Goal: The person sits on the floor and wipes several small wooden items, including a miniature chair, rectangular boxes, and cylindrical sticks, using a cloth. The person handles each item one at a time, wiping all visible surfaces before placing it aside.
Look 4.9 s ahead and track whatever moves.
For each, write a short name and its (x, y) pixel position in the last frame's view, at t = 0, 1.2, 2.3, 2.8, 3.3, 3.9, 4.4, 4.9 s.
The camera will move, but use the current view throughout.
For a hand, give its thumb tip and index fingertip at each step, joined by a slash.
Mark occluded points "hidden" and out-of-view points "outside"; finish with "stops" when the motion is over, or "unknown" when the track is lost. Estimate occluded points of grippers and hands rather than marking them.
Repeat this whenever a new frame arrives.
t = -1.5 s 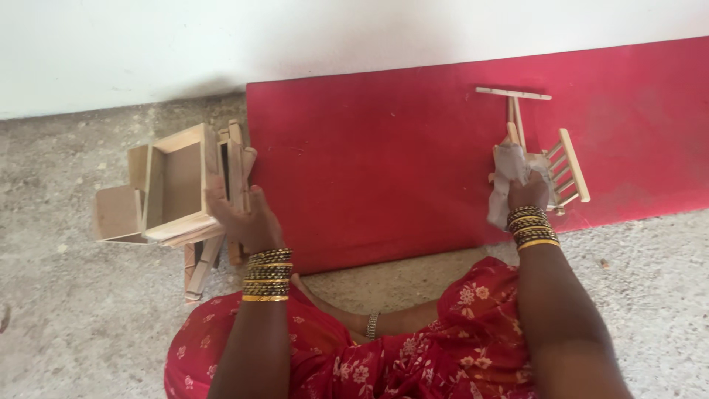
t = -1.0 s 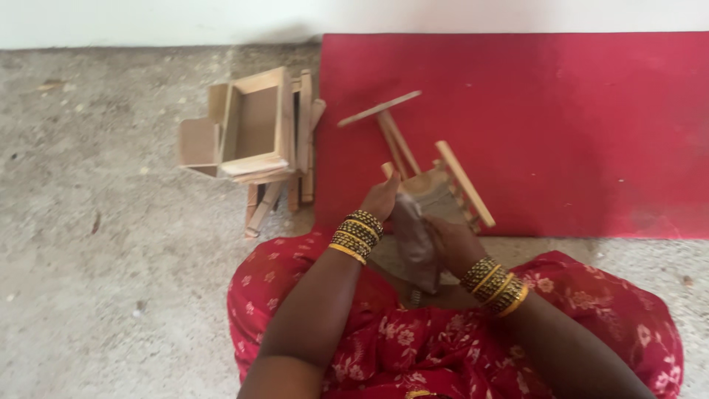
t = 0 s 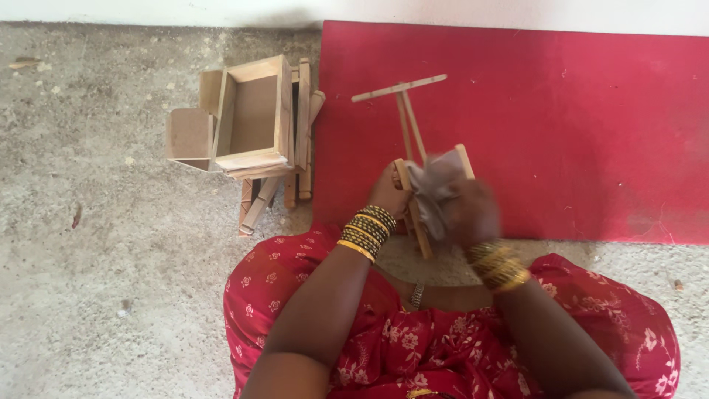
miniature wooden cart with railings: (434, 199) (449, 201) (441, 193) (469, 168) (570, 135) (603, 134) (621, 165) (621, 165)
light grey cloth: (438, 186) (446, 214) (494, 223) (457, 221) (530, 198) (600, 168) (628, 170) (467, 189)
shallow rectangular wooden box: (255, 113) (255, 113) (255, 113) (255, 113) (255, 113) (257, 108) (259, 106) (403, 181)
left hand: (414, 188)/(408, 167) (425, 191)/(413, 161) (432, 194)/(421, 182) (447, 184)/(437, 173) (464, 167)/(447, 144) (293, 144)/(256, 125) (291, 118)/(283, 133) (342, 176)/(353, 174)
right hand: (452, 193)/(455, 188) (445, 234)/(446, 208) (519, 219)/(517, 228) (482, 200)/(465, 212) (555, 171)/(536, 164) (619, 152)/(598, 141) (664, 156)/(634, 146) (465, 195)/(485, 178)

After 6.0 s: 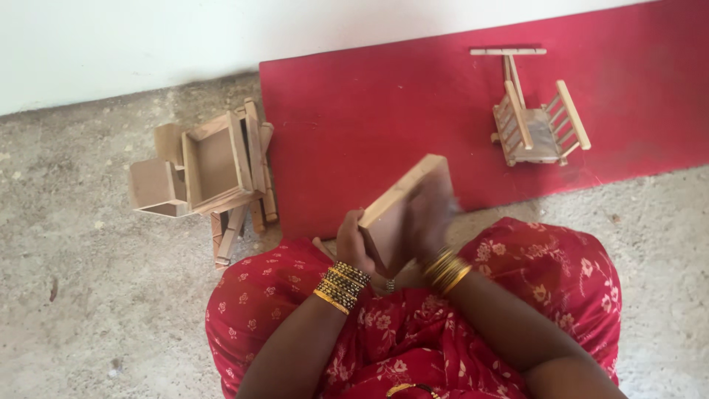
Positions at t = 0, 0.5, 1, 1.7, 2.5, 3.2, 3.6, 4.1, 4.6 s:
light grey cloth: hidden hidden (463, 191) (399, 190) (400, 185) (406, 181) (406, 185) (407, 190) (443, 160)
shallow rectangular wooden box: (405, 213) (406, 222) (412, 219) (394, 199) (397, 202) (398, 201) (398, 205) (394, 199) (428, 138)
left hand: (361, 214)/(370, 215) (372, 224)/(373, 246) (337, 204)/(342, 205) (380, 207)/(363, 175) (383, 206)/(368, 179) (387, 204)/(371, 178) (385, 203)/(367, 177) (383, 195)/(376, 175) (376, 194)/(373, 178)
right hand: (417, 194)/(422, 176) (420, 187)/(418, 172) (457, 195)/(451, 160) (384, 211)/(381, 199) (376, 213)/(377, 199) (387, 205)/(384, 196) (397, 204)/(411, 190) (395, 194)/(387, 192) (425, 187)/(422, 167)

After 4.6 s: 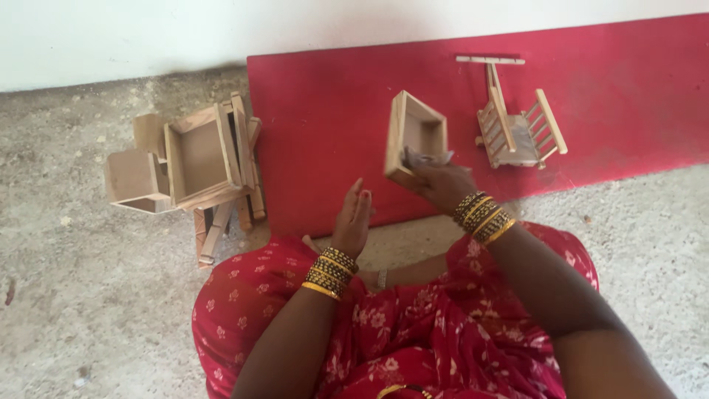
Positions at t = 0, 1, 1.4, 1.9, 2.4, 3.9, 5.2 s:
light grey cloth: (430, 161) (399, 182) (399, 192) (407, 193) (386, 200) (379, 224) (390, 214)
shallow rectangular wooden box: (417, 139) (459, 134) stops
left hand: (365, 193)/(361, 178) (358, 189)/(329, 166) (246, 184)/(207, 176) (240, 171)/(216, 173) (369, 186)/(372, 194) (345, 184)/(383, 189) (368, 203)/(380, 186)
right hand: (412, 187)/(410, 168) (411, 197)/(411, 167) (420, 195)/(410, 184) (416, 184)/(411, 193) (403, 182)/(387, 189) (394, 201)/(384, 196) (398, 198)/(394, 191)

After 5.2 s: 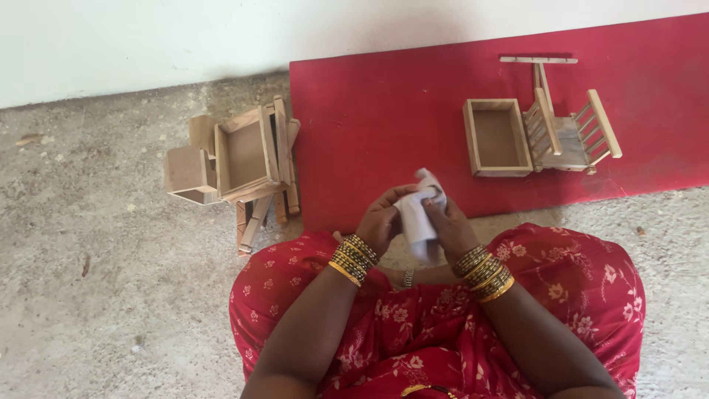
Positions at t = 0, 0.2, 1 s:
light grey cloth: (421, 216) (431, 202) (422, 224)
left hand: (400, 205)/(412, 188) (398, 195)/(408, 193) (407, 206)/(405, 201)
right hand: (430, 200)/(426, 194) (446, 190)/(437, 190) (442, 196)/(426, 201)

